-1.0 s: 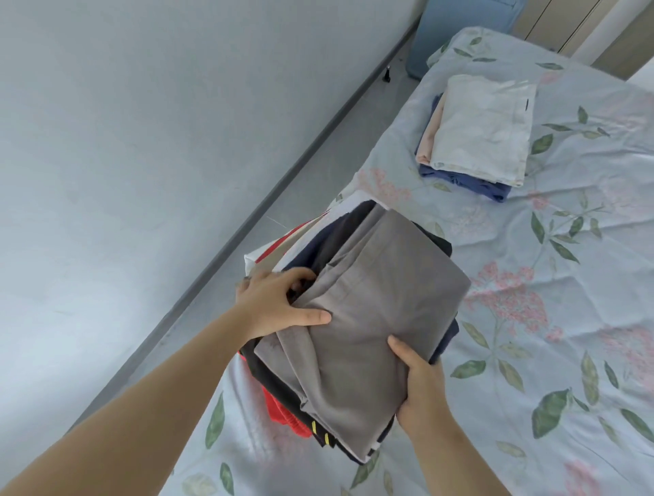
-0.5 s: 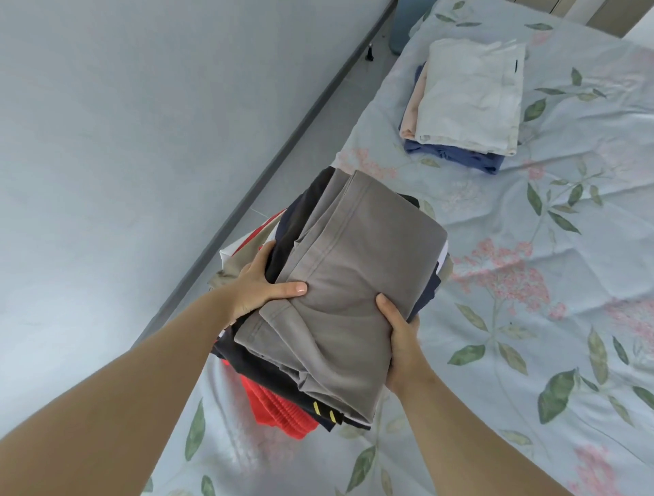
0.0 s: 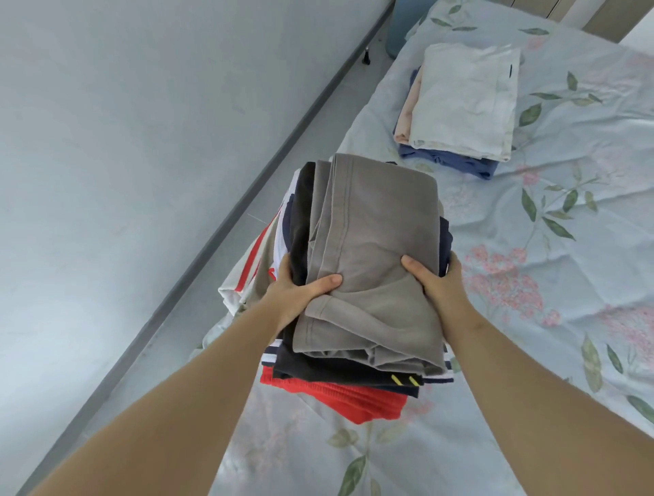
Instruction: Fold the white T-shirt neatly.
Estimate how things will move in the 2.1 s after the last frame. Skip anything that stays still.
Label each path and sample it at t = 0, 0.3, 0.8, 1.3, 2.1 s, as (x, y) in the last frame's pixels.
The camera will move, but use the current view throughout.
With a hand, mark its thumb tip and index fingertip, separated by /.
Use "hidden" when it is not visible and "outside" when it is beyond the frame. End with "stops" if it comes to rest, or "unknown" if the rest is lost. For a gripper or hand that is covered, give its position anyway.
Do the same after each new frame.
stack of folded grey and dark clothes: (370, 268) (354, 278) (344, 317) (363, 326) outside
folded white garment with red trim: (342, 397) (333, 411) (368, 200) stops
left hand: (346, 274)/(301, 248) (318, 282)/(290, 250) (320, 319)/(275, 284) (331, 330)/(275, 283) outside/(152, 461)
right hand: (399, 255)/(434, 243) (380, 289)/(412, 288) (377, 324)/(396, 325) (399, 342)/(411, 342) outside

